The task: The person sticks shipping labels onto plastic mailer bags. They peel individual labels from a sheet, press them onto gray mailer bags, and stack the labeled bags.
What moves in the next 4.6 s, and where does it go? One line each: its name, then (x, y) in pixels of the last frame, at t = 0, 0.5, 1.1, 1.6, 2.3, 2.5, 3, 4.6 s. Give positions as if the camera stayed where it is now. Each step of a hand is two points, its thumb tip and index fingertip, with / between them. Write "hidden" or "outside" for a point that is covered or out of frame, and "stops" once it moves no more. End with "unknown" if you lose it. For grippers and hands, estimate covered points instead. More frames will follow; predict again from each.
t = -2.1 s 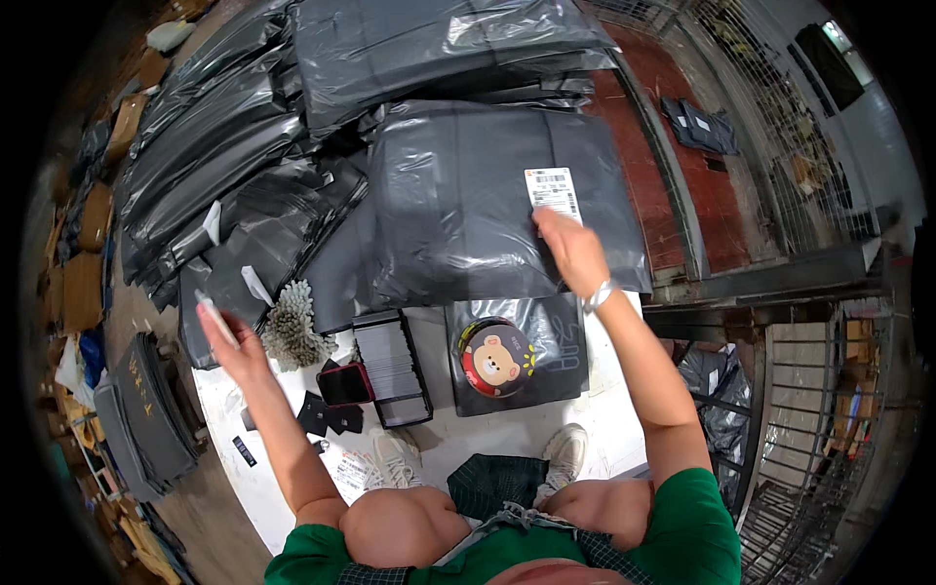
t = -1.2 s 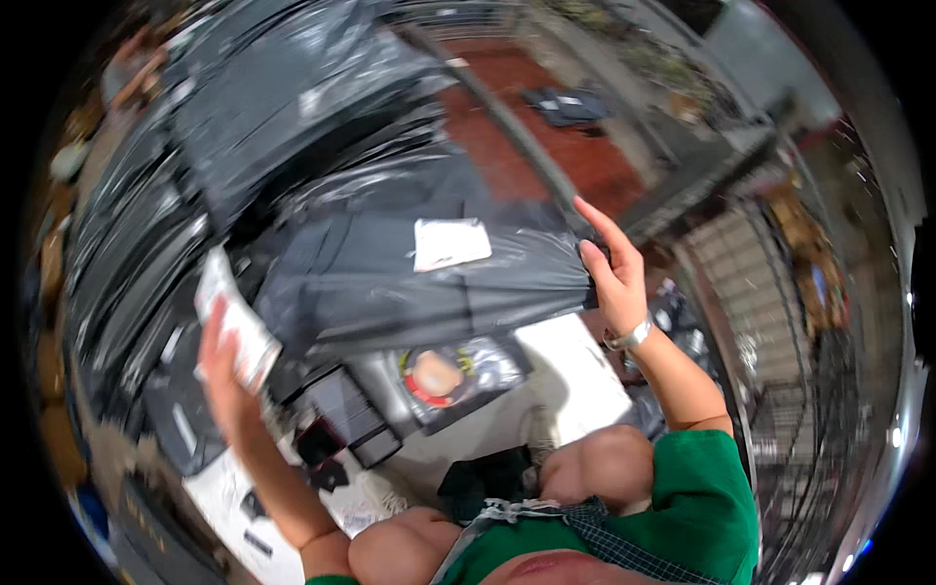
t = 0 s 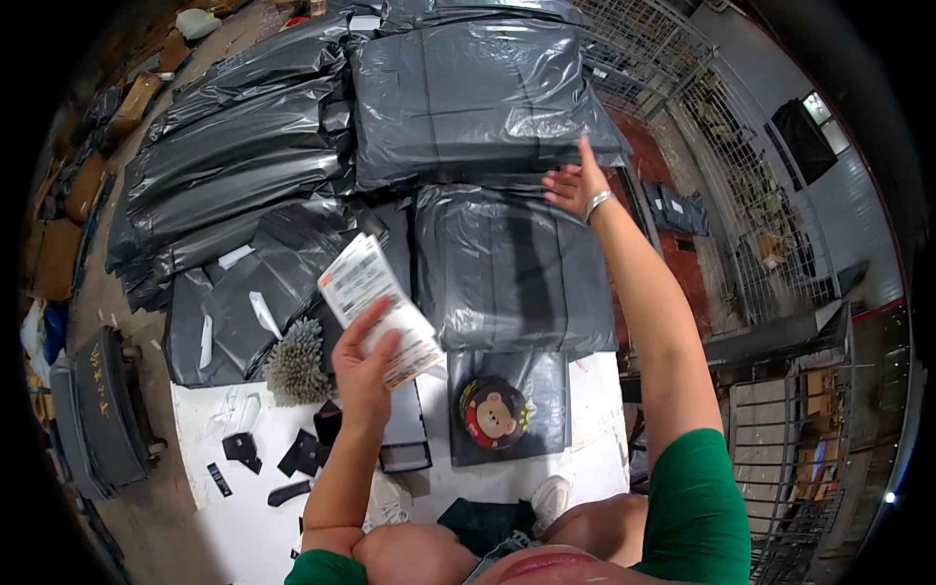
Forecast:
stack of shipping labels: (379, 310) (337, 235) (510, 329) (496, 359) (482, 354) (477, 352) (244, 326) (571, 348)
gray mailer bag: (480, 102) (486, 164) (496, 276) (496, 276) (496, 276) (496, 276) (496, 276) (783, 494)
white shipping label: hidden hidden (521, 326) (562, 316) (517, 331) (501, 331) (463, 276) hidden
left hand: (401, 336)/(390, 303) (351, 242)/(341, 225) (528, 366)/(515, 310) (501, 368)/(511, 357) (506, 377)/(507, 374) (502, 378)/(500, 379) (247, 319)/(240, 304) (582, 390)/(595, 343)
right hand: (578, 139)/(561, 168) (596, 233)/(585, 254) (546, 360)/(547, 356) (572, 343)/(561, 348) (527, 379)/(531, 362) (519, 371)/(515, 365) (451, 305)/(451, 289) (798, 422)/(804, 414)

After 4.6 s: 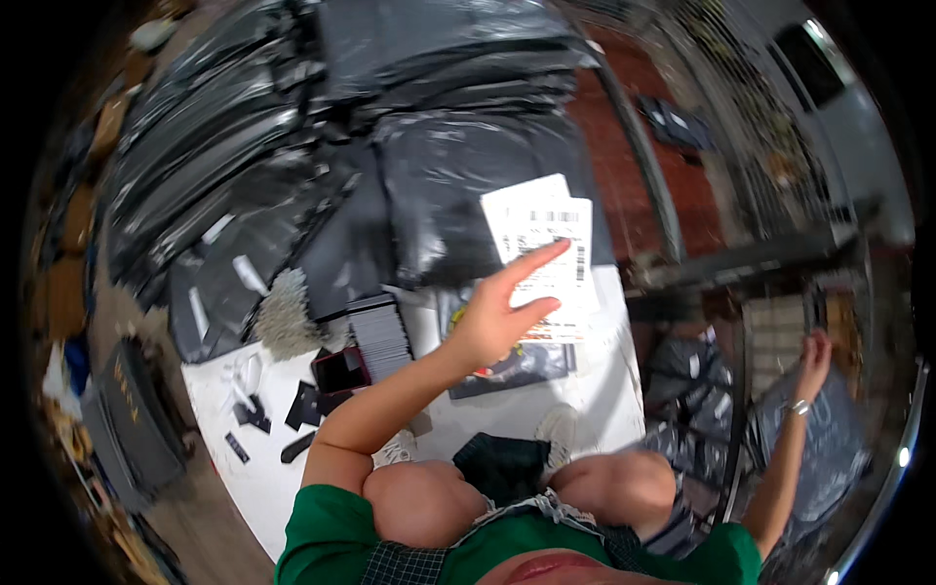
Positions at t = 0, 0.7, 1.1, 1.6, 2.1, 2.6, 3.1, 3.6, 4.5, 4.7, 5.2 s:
stack of shipping labels: (541, 260) (470, 241) (448, 250) (460, 272) (464, 271) (454, 281) (420, 273) (407, 263) (258, 265) (315, 261) (412, 247)
gray mailer bag: (483, 197) (483, 197) (483, 197) (483, 197) (483, 197) (483, 197) (483, 197) (483, 197) (483, 197) (494, 195) (624, 330)
white shipping label: (553, 266) (500, 235) (505, 235) (525, 209) (522, 214) (466, 235) (435, 245) (422, 239) (467, 192) (467, 192) (573, 264)
left hand: (559, 308)/(570, 253) (464, 275)/(475, 234) (457, 268)/(470, 228) (483, 289)/(486, 280) (491, 293)/(492, 283) (476, 289)/(478, 288) (444, 275)/(447, 275) (434, 279)/(431, 279) (263, 266)/(266, 256) (317, 261)/(316, 242) (412, 263)/(429, 231)
right hand: (826, 356)/(832, 347) (516, 246)/(522, 251) (527, 241)/(541, 255) (548, 222)/(547, 229) (542, 226)/(549, 243) (493, 287)/(491, 273) (461, 272)/(453, 265) (458, 259)/(458, 259) (532, 212)/(544, 187) (606, 229)/(621, 226) (771, 346)/(757, 333)

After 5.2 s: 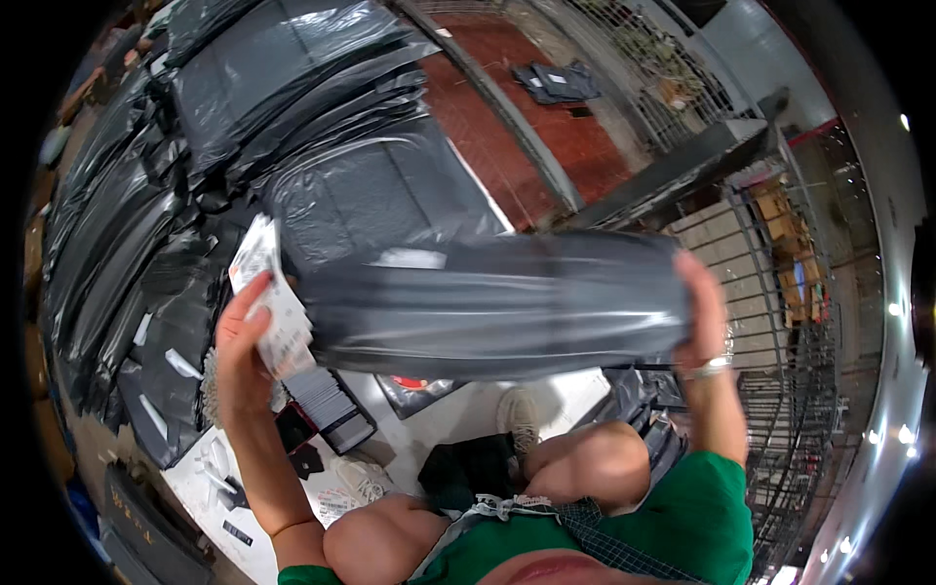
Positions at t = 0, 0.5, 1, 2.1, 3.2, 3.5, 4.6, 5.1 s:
stack of shipping labels: (271, 298) (453, 306) (325, 286) (355, 323) (153, 390) (168, 395) (415, 360) (281, 339)
gray mailer bag: (490, 307) (830, 328) hidden hidden hidden hidden hidden hidden
gray mailer bag: (373, 197) (373, 197) (373, 197) (373, 197) (373, 197) (364, 218) (811, 278) hidden
white shipping label: hidden (410, 333) (305, 333) (334, 257) (317, 235) (315, 240) hidden hidden
left hand: (273, 315)/(283, 276) (465, 347)/(475, 293) (360, 328)/(319, 267) (362, 318)/(365, 316) (134, 398)/(130, 390) (156, 391)/(151, 380) (409, 362)/(413, 320) (282, 345)/(273, 308)
right hand: (685, 259)/(666, 250) (861, 321)/(866, 317) (394, 310)/(413, 308) (390, 260)/(389, 259) (345, 244)/(340, 212) (475, 201)/(496, 196) (901, 268)/(908, 264) (408, 144)/(411, 122)

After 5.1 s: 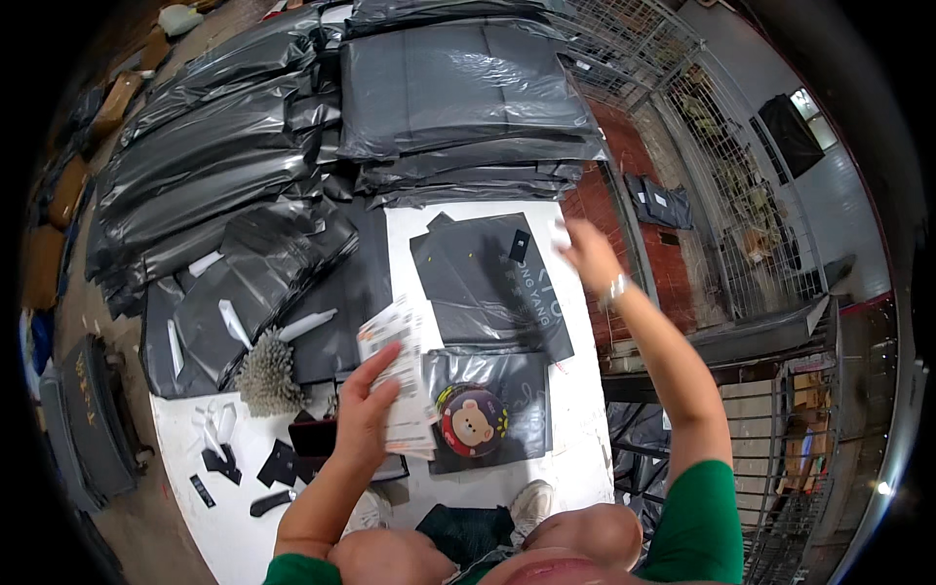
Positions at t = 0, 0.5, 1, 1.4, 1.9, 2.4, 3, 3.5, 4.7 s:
stack of shipping labels: (396, 377) (340, 383) (366, 383) (381, 366) (461, 369) (457, 394) (449, 389) (441, 402) (334, 287)
gray mailer bag: (461, 91) (442, 93) (435, 170) (446, 307) (459, 319) (459, 319) (459, 319) (459, 319) (504, 315)
white shipping label: hidden hidden hidden hidden (480, 389) (516, 347) (503, 344) (469, 394) (425, 278)
left hand: (399, 385)/(396, 343) (336, 384)/(337, 353) (357, 384)/(355, 348) (382, 365)/(378, 336) (471, 398)/(465, 350) (465, 409)/(471, 399) (460, 402)/(460, 395) (449, 412)/(449, 404) (334, 283)/(337, 265)
right hand: (557, 246)/(563, 225) (567, 122)/(592, 134) (495, 260)/(490, 281) (576, 362)/(574, 378) (498, 399)/(506, 391) (534, 350)/(531, 361) (518, 354)/(515, 354) (479, 384)/(474, 388) (600, 332)/(605, 312)

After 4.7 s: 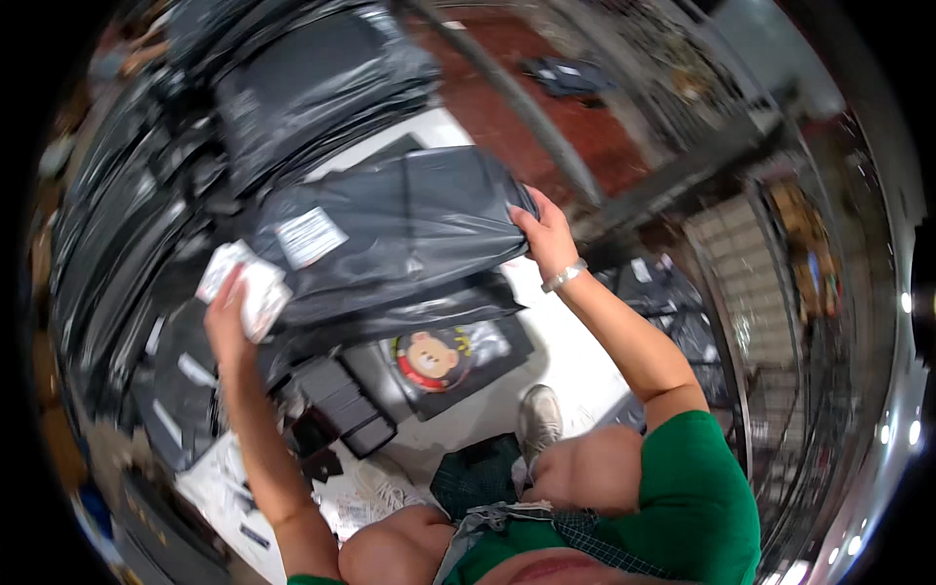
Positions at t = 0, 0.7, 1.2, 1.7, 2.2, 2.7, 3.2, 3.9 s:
stack of shipping labels: (244, 290) (457, 280) (358, 317) (342, 320) (371, 334) (201, 388) (194, 365) (360, 367)
gray mailer bag: (388, 234) (791, 325) hidden hidden hidden hidden hidden hidden
gray mailer bag: (395, 314) (395, 314) (395, 314) (395, 314) (395, 314) (395, 314) (395, 314) (375, 264)
white shipping label: hidden (443, 287) (310, 341) (334, 294) (318, 294) (356, 220) (300, 267) (330, 238)
left hand: (241, 286)/(240, 268) (472, 303)/(476, 250) (378, 327)/(362, 278) (351, 333)/(355, 307) (381, 336)/(385, 333) (184, 376)/(186, 364) (180, 368)/(176, 357) (357, 377)/(337, 356)
right hand: (512, 207)/(514, 185) (818, 238)/(819, 221) (417, 315)/(427, 319) (414, 292)/(411, 300) (411, 292)/(408, 293) (408, 183)/(401, 193) (323, 281)/(312, 255) (477, 289)/(505, 276)

